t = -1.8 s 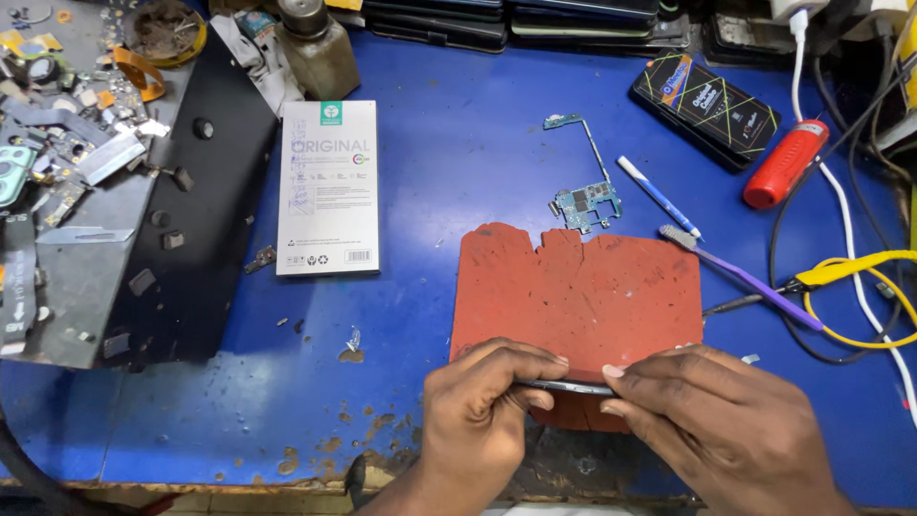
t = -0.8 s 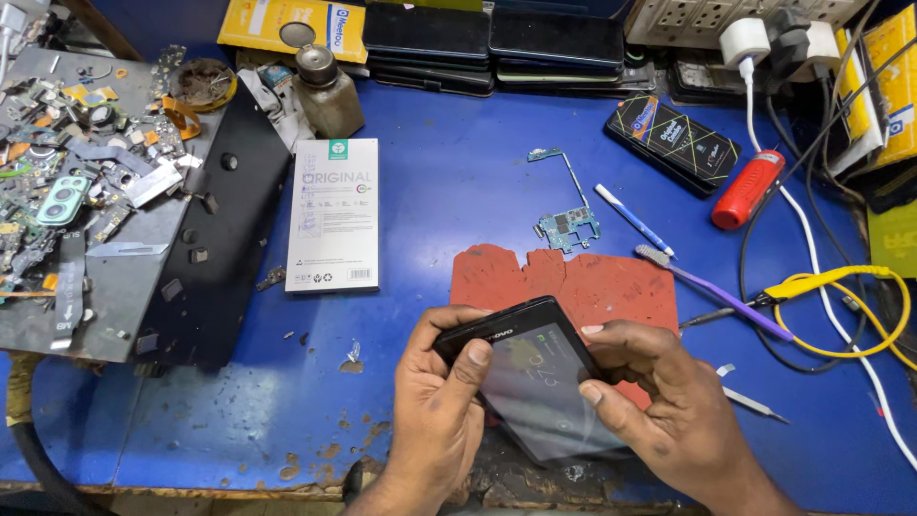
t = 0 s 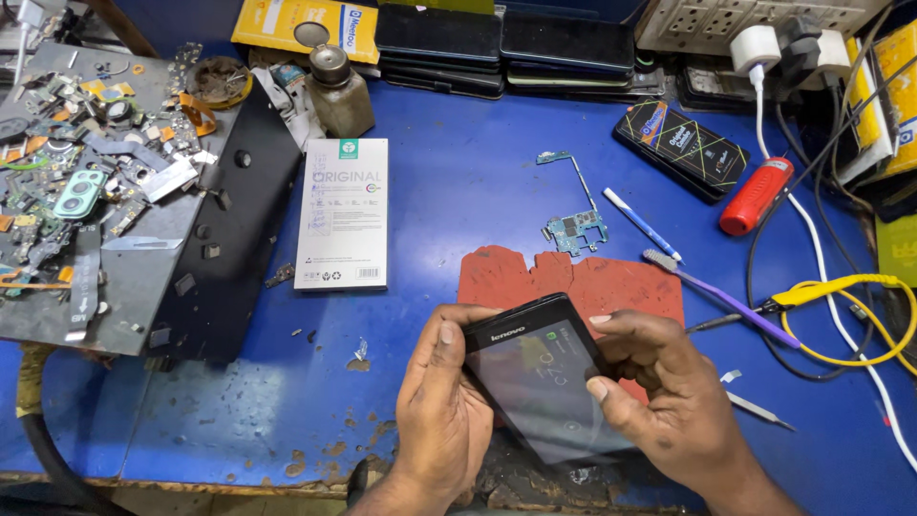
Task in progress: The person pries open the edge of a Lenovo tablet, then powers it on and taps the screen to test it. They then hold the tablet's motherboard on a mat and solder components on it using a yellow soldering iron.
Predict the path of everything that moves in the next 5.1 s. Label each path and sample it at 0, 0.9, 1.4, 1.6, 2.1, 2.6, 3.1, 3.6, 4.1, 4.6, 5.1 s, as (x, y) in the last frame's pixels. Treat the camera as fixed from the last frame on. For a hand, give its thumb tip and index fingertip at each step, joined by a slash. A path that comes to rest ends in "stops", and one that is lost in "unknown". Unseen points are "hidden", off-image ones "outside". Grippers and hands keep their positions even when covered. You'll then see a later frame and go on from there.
black Lenovo tablet: (549, 384) (578, 375) (619, 390) (621, 358) (583, 395) (568, 394) (544, 389) (531, 388) (518, 390) (537, 394) (547, 388)
left hand: (444, 323)/(490, 323) (532, 419)/(564, 357) (569, 431)/(574, 359) (513, 388)/(562, 347) (550, 423)/(554, 388) (537, 405)/(540, 352) (473, 401)/(502, 364) (477, 401)/(507, 367) (490, 404)/(507, 371) (486, 402)/(507, 364) (476, 399)/(506, 361)
right hand: (596, 389)/(603, 325) (620, 398)/(640, 329) (659, 407)/(673, 375) (700, 372)/(695, 344) (606, 415)/(603, 375) (598, 411)/(600, 384) (602, 410)/(602, 381) (563, 411)/(566, 383) (536, 410)/(536, 378) (578, 413)/(585, 390) (607, 411)/(615, 386)

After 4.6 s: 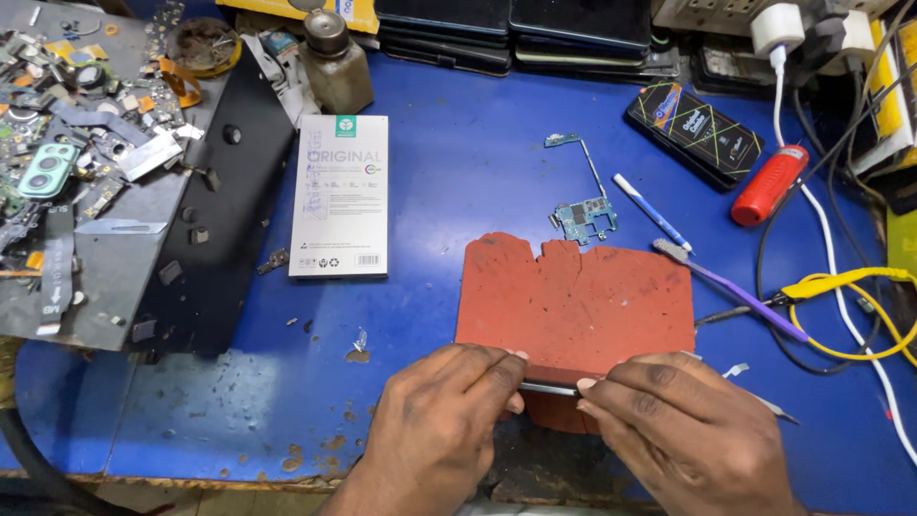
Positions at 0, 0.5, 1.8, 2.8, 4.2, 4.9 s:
black Lenovo tablet: (547, 388) (557, 382) (632, 365) (616, 388) (580, 338) (571, 313)
left hand: (494, 396)/(517, 358) (484, 393)/(516, 355) (561, 396)/(561, 338) (556, 427)/(574, 391) (547, 332)/(540, 297) (499, 210)/(551, 218)
right hand: (590, 409)/(598, 386) (618, 406)/(628, 381) (637, 386)/(656, 348) (638, 401)/(638, 370) (631, 375)/(612, 321) (633, 288)/(644, 265)

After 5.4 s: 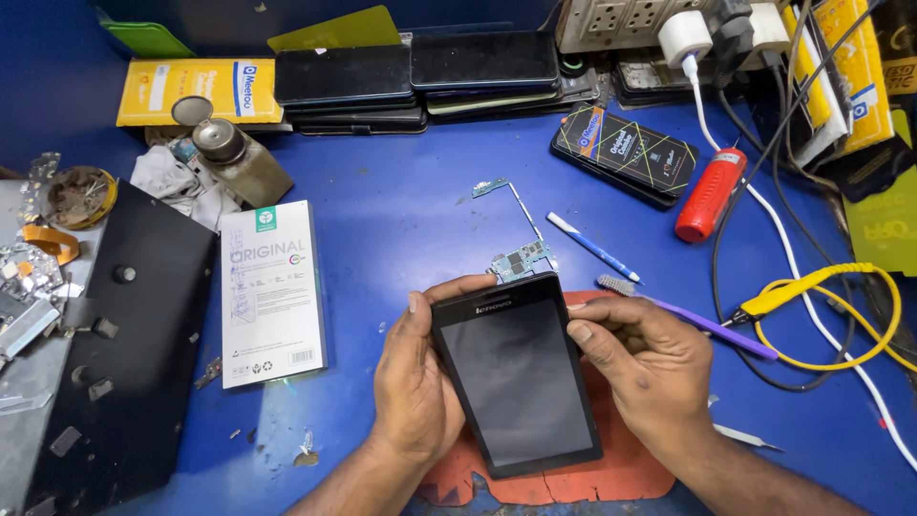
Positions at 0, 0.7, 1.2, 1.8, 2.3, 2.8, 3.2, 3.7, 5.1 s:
black Lenovo tablet: (514, 374) (518, 372) (488, 337) (465, 307) (482, 324) (478, 317) (485, 303) (526, 303) (535, 298)
left hand: (408, 292)/(485, 281) (414, 284)/(499, 275) (370, 274)/(445, 251) (320, 275)/(395, 235) (350, 266)/(429, 241) (342, 278)/(416, 241) (349, 277)/(416, 242) (410, 269)/(474, 284) (413, 289)/(485, 283)
right hand: (579, 332)/(581, 311) (587, 318)/(594, 296) (550, 357)/(544, 284) (549, 382)/(538, 297) (558, 355)/(544, 292) (547, 373)/(541, 292) (596, 304)/(563, 286) (637, 259)/(600, 239) (555, 346)/(649, 215)

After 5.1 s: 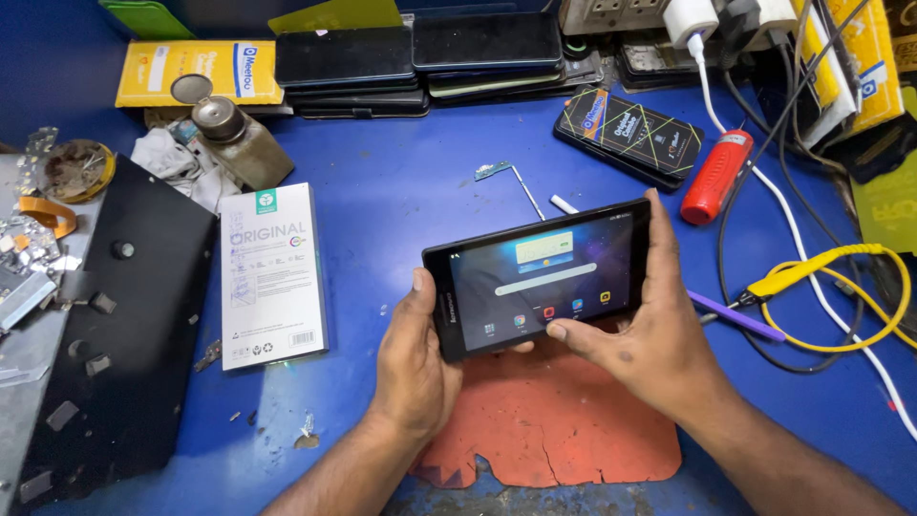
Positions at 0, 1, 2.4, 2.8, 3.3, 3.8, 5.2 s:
black Lenovo tablet: (539, 278) (515, 267) (515, 266) (528, 274) (503, 257) (509, 262) (515, 264)
left hand: (416, 268)/(488, 263) (382, 260)/(452, 244) (382, 262)/(443, 246) (395, 267)/(444, 253) (366, 254)/(437, 239) (371, 259)/(446, 246) (379, 267)/(439, 255)
right hand: (559, 328)/(655, 194) (598, 308)/(641, 188) (570, 363)/(534, 331) (553, 374)/(511, 336) (604, 342)/(560, 311) (593, 329)/(566, 297) (558, 352)/(528, 311)

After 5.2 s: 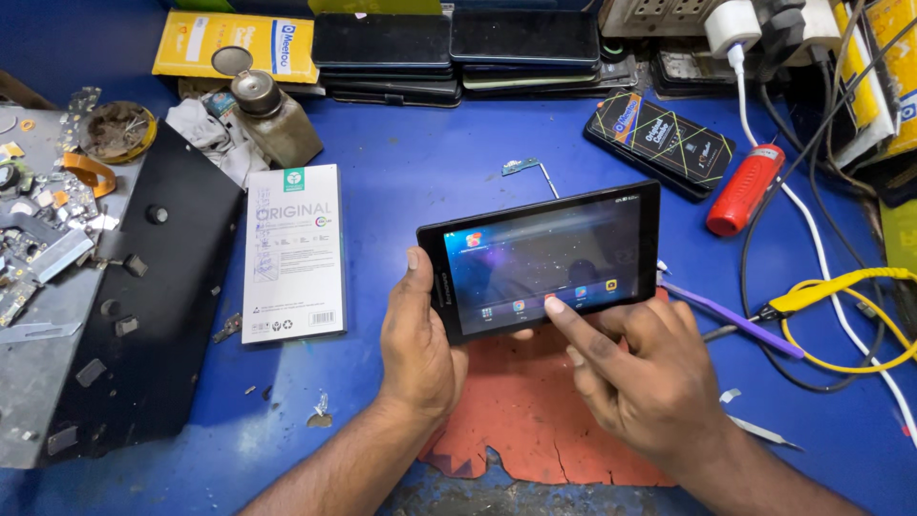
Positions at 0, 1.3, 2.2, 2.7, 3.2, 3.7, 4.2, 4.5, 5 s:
left hand: (407, 253)/(465, 246) (422, 247)/(487, 240) (429, 245)/(491, 247) (427, 246)/(489, 246) (426, 244)/(494, 246) (424, 245)/(492, 246) (421, 245)/(487, 243) (422, 245)/(489, 245) (414, 243)/(479, 240)
right hand: (577, 351)/(553, 308) (626, 307)/(605, 273) (606, 353)/(564, 315) (622, 327)/(590, 290) (636, 316)/(599, 281) (638, 317)/(602, 282) (640, 315)/(603, 279) (636, 312)/(604, 275) (633, 312)/(605, 279)

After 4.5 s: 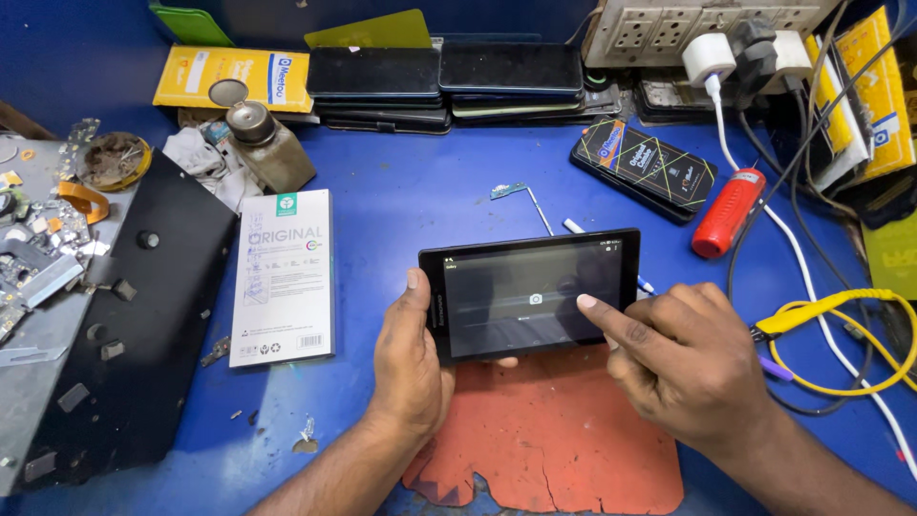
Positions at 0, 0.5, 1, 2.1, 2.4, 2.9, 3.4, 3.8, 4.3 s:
black Lenovo tablet: (530, 297) (525, 290) (516, 282) (518, 284) (519, 284) (530, 299) (544, 317) (570, 376) (574, 388)
left hand: (410, 268)/(476, 268) (402, 266)/(467, 263) (390, 262)/(457, 260) (390, 263)/(453, 263) (391, 265)/(457, 268) (410, 266)/(476, 272) (430, 276)/(494, 298) (496, 334)/(528, 357) (500, 335)/(524, 358)
right hand: (622, 334)/(588, 297) (619, 335)/(589, 301) (609, 362)/(570, 332) (614, 362)/(571, 332) (613, 361)/(570, 334) (629, 328)/(604, 297) (599, 345)/(604, 277) (626, 352)/(624, 329) (601, 357)/(606, 336)

